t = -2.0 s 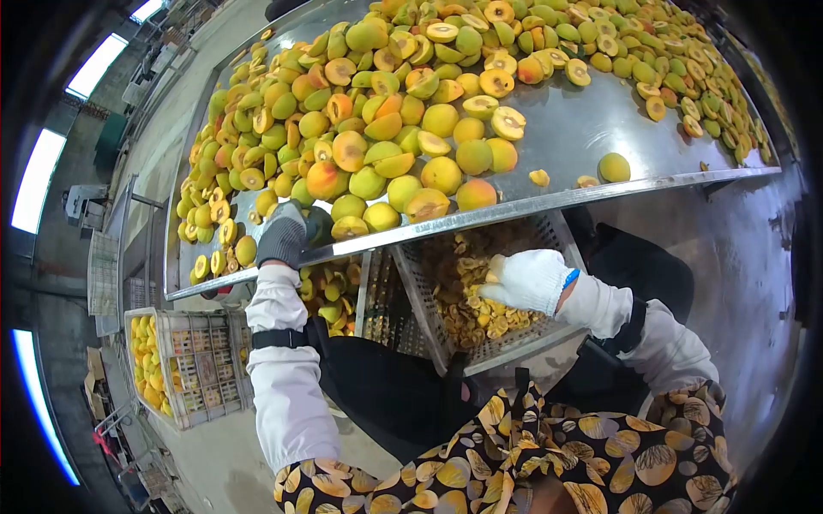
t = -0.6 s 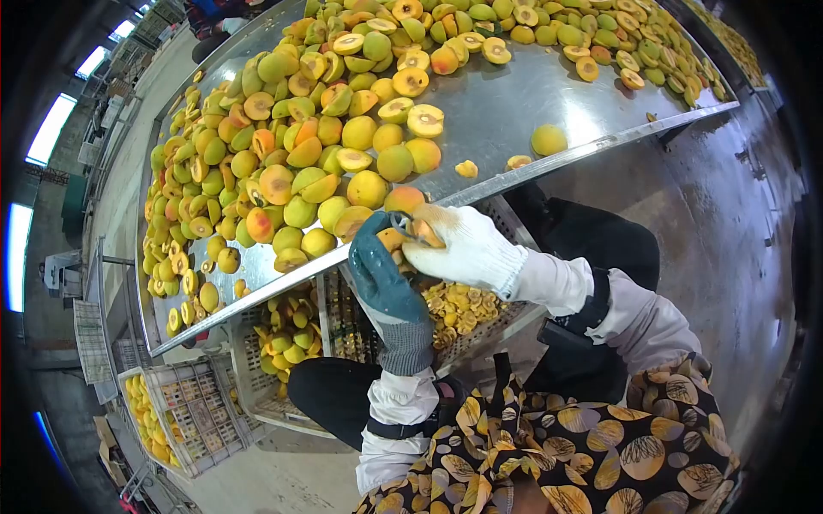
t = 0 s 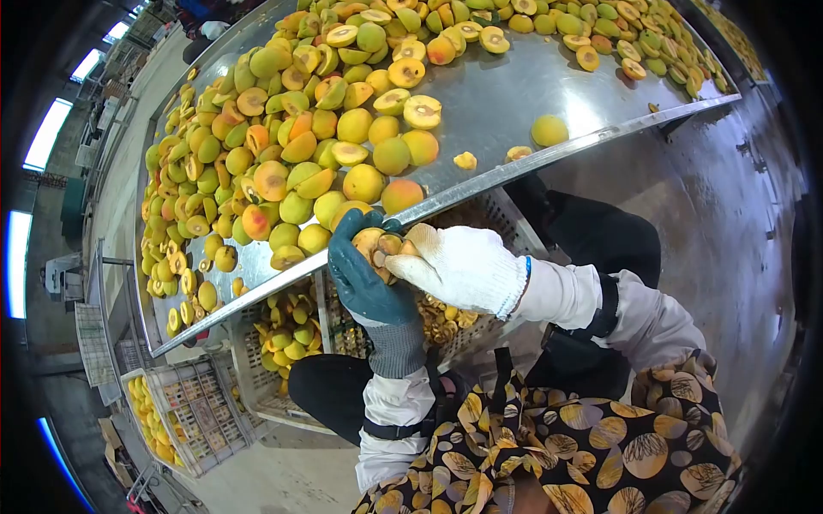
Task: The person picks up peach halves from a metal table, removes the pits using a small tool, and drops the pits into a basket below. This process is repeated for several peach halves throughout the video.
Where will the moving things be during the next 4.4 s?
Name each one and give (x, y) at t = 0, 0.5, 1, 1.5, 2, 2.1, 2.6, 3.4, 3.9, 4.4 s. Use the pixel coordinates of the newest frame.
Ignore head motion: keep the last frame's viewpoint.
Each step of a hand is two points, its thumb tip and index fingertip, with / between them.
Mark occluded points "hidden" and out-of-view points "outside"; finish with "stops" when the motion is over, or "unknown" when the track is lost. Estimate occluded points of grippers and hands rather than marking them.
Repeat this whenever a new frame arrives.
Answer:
small pitting tool with wooden handle: (401, 249) hidden hidden hidden hidden hidden hidden hidden (427, 275) (386, 255)
yellow peach half: (375, 249) (383, 249) (400, 247) (413, 245) (413, 249) (410, 250) (412, 250) (424, 260) hidden hidden
yellow peach half: (288, 257) (288, 257) (288, 257) (288, 257) (288, 257) (288, 257) (288, 257) (288, 257) (288, 257) (346, 268)
left hand: (388, 236)/(367, 221) (355, 255)/(368, 227) (377, 251)/(391, 222) (389, 244)/(410, 222) (391, 250)/(408, 222) (380, 253)/(406, 224) (385, 248)/(411, 224) (396, 247)/(428, 240) (275, 273)/(258, 268) (303, 254)/(333, 236)
right hand: (389, 263)/(420, 254) (391, 261)/(430, 307) (410, 265)/(439, 307) (418, 263)/(443, 299) (419, 266)/(452, 312) (417, 264)/(449, 309) (415, 268)/(443, 304) (422, 283)/(460, 311) (425, 293)/(442, 265) (394, 263)/(408, 303)

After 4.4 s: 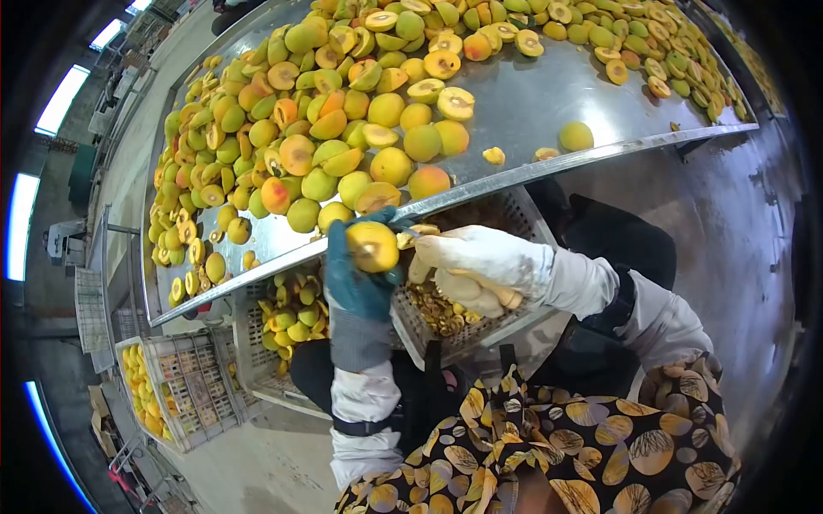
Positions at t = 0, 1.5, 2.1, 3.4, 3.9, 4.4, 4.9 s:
small pitting tool with wooden handle: (419, 235) hidden (436, 282) (420, 245) (441, 266) (443, 281) (402, 249)
yellow peach half: (372, 247) (415, 248) (363, 286) hidden hidden hidden hidden
red-orange peach half: (275, 195) (275, 195) (275, 195) (401, 233) (416, 230) hidden hidden
left hand: (329, 227)/(361, 213) (377, 247)/(413, 224) (327, 254)/(360, 254) (387, 227)/(382, 209) (375, 221)/(407, 204) (291, 220)/(267, 226) (326, 232)/(296, 210)
right hand: (428, 243)/(434, 286) (425, 265)/(449, 305) (435, 298)/(456, 269) (414, 265)/(439, 259) (426, 236)/(449, 285) (436, 299)/(463, 286) (406, 265)/(423, 286)

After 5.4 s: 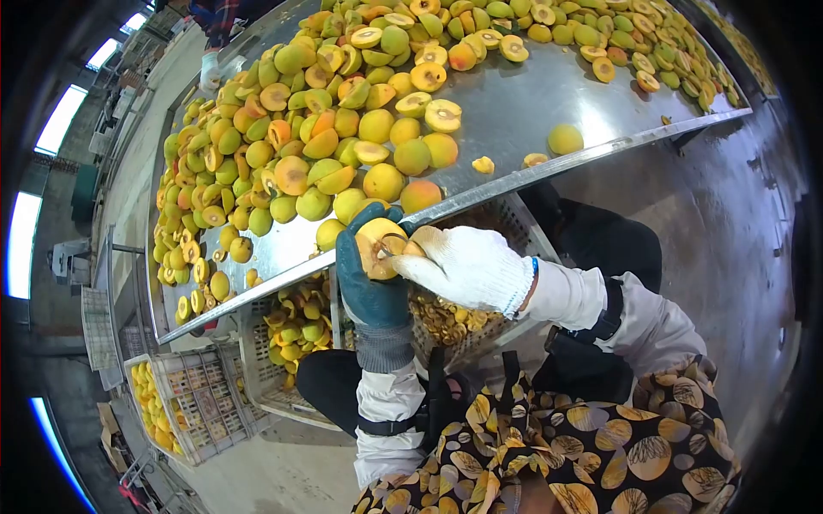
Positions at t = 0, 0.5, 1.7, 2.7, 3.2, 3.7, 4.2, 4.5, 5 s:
small pitting tool with wooden handle: (404, 247) (412, 250) (418, 249) (448, 290) (454, 291) (445, 284) (434, 281) (401, 252) (411, 250)
yellow-green peach half: (381, 248) (395, 248) (398, 242) (400, 250) (411, 250) hidden hidden hidden hidden
yellow peach half: (331, 234) (331, 234) (331, 234) (331, 234) (331, 234) (331, 234) (284, 253) (358, 259) (397, 240)
left hand: (403, 236)/(386, 214) (389, 250)/(387, 226) (396, 234)/(384, 215) (382, 247)/(387, 223) (369, 254)/(406, 225) (304, 240)/(279, 240) (265, 237)/(259, 237) (386, 250)/(358, 224) (362, 242)/(388, 215)
right hand: (399, 267)/(427, 254) (408, 268)/(428, 256) (413, 276)/(425, 273) (422, 258)/(432, 305) (418, 281)/(450, 308) (442, 304)/(466, 286) (432, 303)/(456, 282) (396, 272)/(414, 272) (406, 257)/(427, 284)

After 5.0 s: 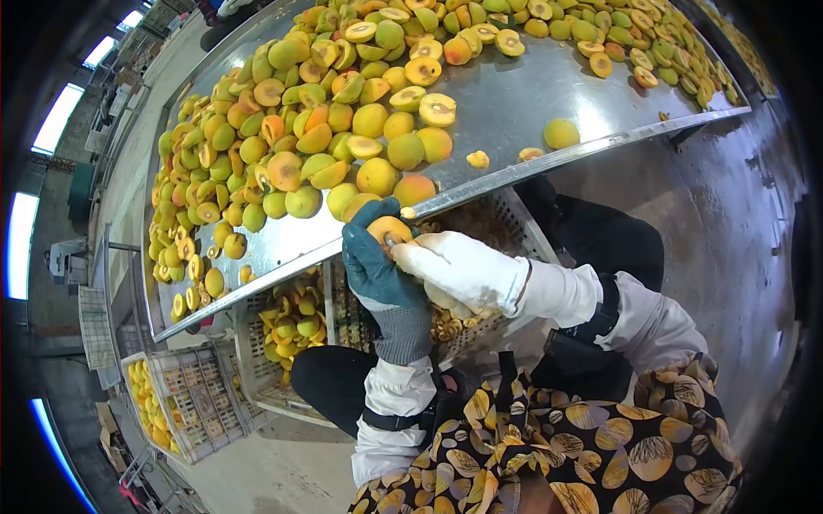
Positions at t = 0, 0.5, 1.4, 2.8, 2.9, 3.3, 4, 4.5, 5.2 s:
small pitting tool with wooden handle: (404, 245) (428, 266) (448, 282) (407, 254) (407, 253) (429, 277) (438, 282) (422, 235) (435, 244)
green-skinned peach half: (253, 217) (253, 217) (253, 214) (390, 243) (391, 242) (396, 243) hidden hidden hidden
orange-yellow peach half: (285, 171) (285, 171) (285, 171) (285, 171) (285, 171) (285, 171) (285, 166) (336, 247) (381, 254)
left hand: (353, 237)/(380, 210) (350, 229)/(405, 209) (263, 209)/(247, 201) (334, 236)/(391, 213) (338, 235)/(393, 214) (352, 223)/(408, 223) (291, 168)/(263, 166) (329, 236)/(324, 207) (387, 245)/(367, 221)
right hand: (398, 253)/(419, 280) (410, 236)/(427, 282) (449, 299)/(473, 283) (399, 272)/(418, 269) (398, 264)/(425, 291) (410, 248)/(428, 291) (434, 297)/(458, 284) (395, 263)/(402, 258) (426, 270)/(449, 275)

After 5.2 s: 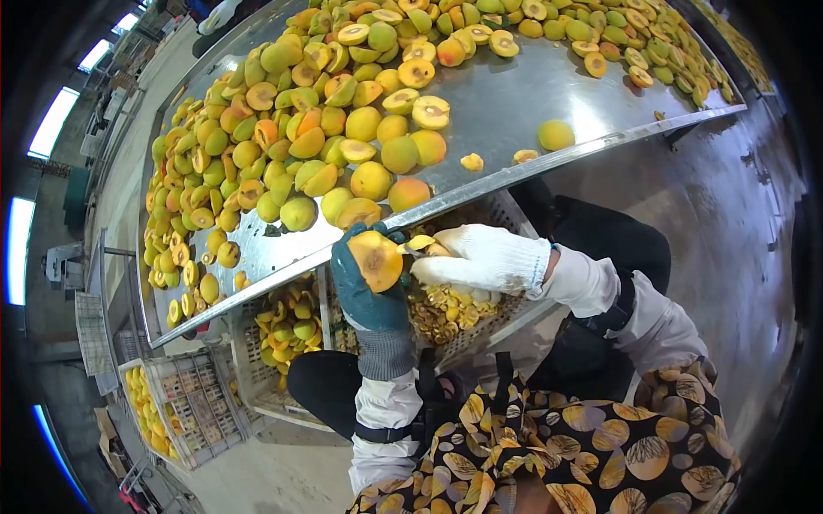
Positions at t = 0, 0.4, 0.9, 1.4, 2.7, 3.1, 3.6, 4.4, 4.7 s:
small pitting tool with wooden handle: (430, 249) (415, 259) (432, 283) (412, 270) (405, 239) (427, 275) (436, 288) (436, 280) (446, 275)
yellow-green peach half: (298, 213) (298, 213) (298, 213) (298, 213) (374, 242) (371, 240) (390, 246) hidden hidden
yellow peach half: (337, 206) (337, 206) (337, 206) (337, 206) (337, 206) (337, 206) (337, 206) (337, 206) (316, 217)
left hand: (381, 251)/(361, 226) (368, 250)/(380, 230) (374, 250)/(374, 232) (310, 245)/(364, 225) (343, 232)/(360, 208) (347, 251)/(355, 220) (353, 255)/(379, 215) (280, 251)/(264, 256) (317, 201)/(294, 207)
right hand: (421, 276)/(444, 280) (404, 277)/(418, 268) (400, 261)/(423, 300) (409, 289)/(442, 298) (399, 257)/(420, 253) (395, 240)/(409, 286) (403, 259)/(429, 303) (431, 297)/(452, 276) (447, 290)/(465, 268)

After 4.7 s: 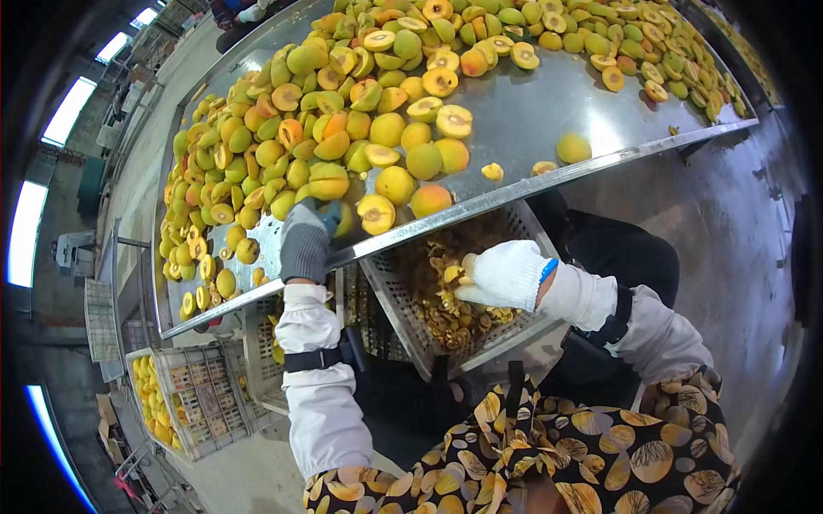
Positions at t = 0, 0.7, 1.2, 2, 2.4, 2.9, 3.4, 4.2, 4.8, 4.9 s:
small pitting tool with wooden handle: (464, 280) (473, 289) (431, 262) (436, 262) (439, 258) (461, 294) (441, 272) (465, 285) (435, 267) (438, 263)
yellow peach half: (338, 218) (401, 266) (417, 258) (415, 259) (430, 248) (449, 251) (438, 259) hidden hidden hidden
orange-yellow peach half: hidden (325, 217) (325, 217) (325, 217) (325, 217) (325, 217) (325, 217) (327, 212) (412, 258) (417, 256)
left hand: (340, 202)/(317, 207) (421, 268)/(384, 235) (427, 255)/(402, 235) (363, 247)/(387, 226) (426, 244)/(403, 230) (417, 251)/(423, 232) (394, 241)/(432, 237) (332, 198)/(315, 202) (428, 250)/(404, 231) (426, 249)/(404, 231)
right hand: (465, 295)/(483, 274) (433, 258)/(446, 299) (424, 275)/(441, 297) (430, 281)/(447, 277) (433, 272)/(441, 286) (441, 278)/(469, 315) (428, 284)/(455, 305) (431, 268)/(451, 297) (430, 290)/(436, 282) (429, 285)/(431, 277)

